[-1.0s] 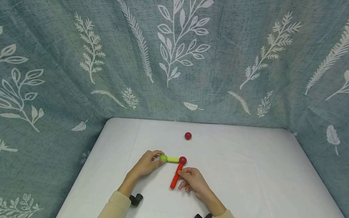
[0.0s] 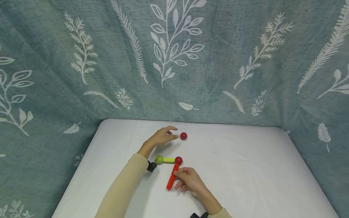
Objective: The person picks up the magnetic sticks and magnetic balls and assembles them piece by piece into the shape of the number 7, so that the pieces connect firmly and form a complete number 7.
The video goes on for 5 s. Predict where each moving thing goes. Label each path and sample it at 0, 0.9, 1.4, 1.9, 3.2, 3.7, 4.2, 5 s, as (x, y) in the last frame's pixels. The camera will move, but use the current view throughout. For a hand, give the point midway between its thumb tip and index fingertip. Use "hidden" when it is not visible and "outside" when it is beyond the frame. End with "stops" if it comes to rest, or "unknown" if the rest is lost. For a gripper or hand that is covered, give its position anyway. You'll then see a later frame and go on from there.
red magnetic ball: (183, 136) (184, 136) (183, 131) (167, 151) (162, 195) (165, 194) stops
left hand: (181, 132) (189, 134) (188, 131) (174, 149) (168, 193) (170, 192) (171, 191) (167, 170)

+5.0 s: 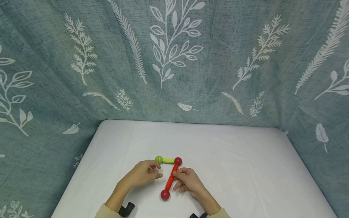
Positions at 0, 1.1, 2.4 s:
red magnetic ball: (165, 195) (165, 195) (187, 181)
red magnetic ball: (178, 161) (178, 161) (196, 151)
green magnetic ball: (159, 160) (159, 160) (177, 150)
short green magnetic stick: (168, 160) (168, 160) (187, 151)
long red magnetic stick: (172, 177) (172, 177) (192, 165)
left hand: (166, 170) (165, 158) (182, 149)
right hand: (177, 172) (177, 172) (196, 161)

